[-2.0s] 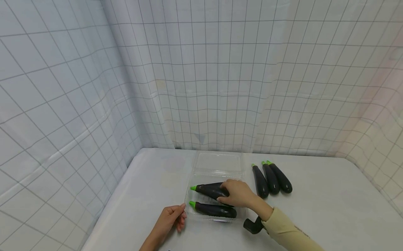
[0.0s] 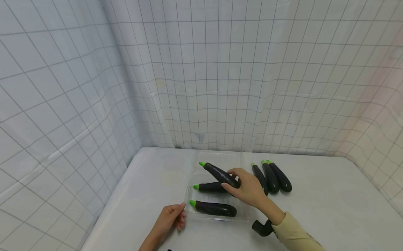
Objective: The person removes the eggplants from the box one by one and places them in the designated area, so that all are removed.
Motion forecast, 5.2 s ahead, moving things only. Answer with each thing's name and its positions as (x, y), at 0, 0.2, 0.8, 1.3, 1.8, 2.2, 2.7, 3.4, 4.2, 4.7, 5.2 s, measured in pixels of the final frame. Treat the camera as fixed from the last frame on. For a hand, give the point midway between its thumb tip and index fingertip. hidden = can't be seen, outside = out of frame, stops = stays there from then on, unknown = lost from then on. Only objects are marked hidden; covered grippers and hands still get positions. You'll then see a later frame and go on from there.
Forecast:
dark eggplant with green stem: (221, 175) (225, 173) (237, 166) (253, 162) (268, 160) (277, 161) (286, 164) (292, 169) (292, 173) (290, 173) (289, 174)
right hand: (219, 179) (222, 177) (233, 171) (248, 168) (262, 165) (271, 166) (282, 167) (290, 171) (290, 176) stops

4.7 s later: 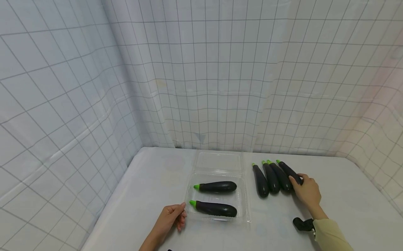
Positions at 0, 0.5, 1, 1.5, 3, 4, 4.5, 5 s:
right hand: (289, 176) (288, 177) (289, 176) (286, 169) (252, 166) (226, 176) (215, 187) (210, 195)

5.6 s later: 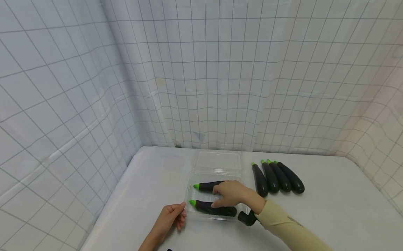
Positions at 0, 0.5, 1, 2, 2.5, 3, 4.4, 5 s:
dark eggplant with green stem: (215, 208) (215, 208) (215, 208) (217, 207) (218, 207) (217, 206) (213, 201) (214, 195)

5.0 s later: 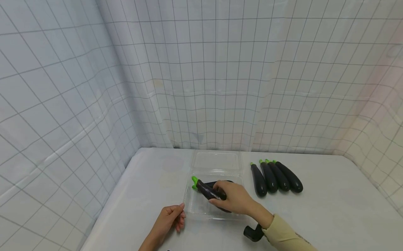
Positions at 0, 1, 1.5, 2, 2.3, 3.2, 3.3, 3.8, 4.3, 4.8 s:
dark eggplant with green stem: (213, 195) (214, 188) (218, 184) (225, 180) (230, 178) (242, 177) (243, 177) (254, 174) (263, 172) (273, 168)
right hand: (205, 196) (207, 190) (212, 186) (218, 181) (223, 178) (235, 178) (236, 178) (247, 174) (255, 171) (265, 168)

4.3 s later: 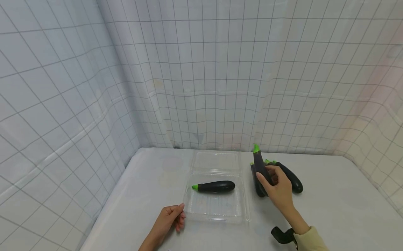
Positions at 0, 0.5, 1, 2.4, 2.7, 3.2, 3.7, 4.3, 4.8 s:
dark eggplant with green stem: (263, 172) (273, 169) (281, 167) (299, 167) (301, 167) (305, 167) (305, 170) (303, 172) (300, 174)
right hand: (255, 171) (265, 168) (273, 166) (291, 164) (294, 164) (299, 165) (299, 168) (298, 171) (295, 172)

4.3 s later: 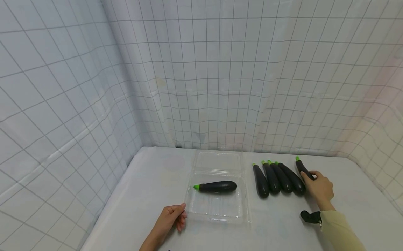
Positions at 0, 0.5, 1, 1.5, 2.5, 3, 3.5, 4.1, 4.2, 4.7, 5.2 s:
right hand: (301, 172) (298, 173) (297, 173) (297, 173) (300, 175) (300, 176) (300, 176) (301, 175) (301, 175) (302, 174) (296, 165)

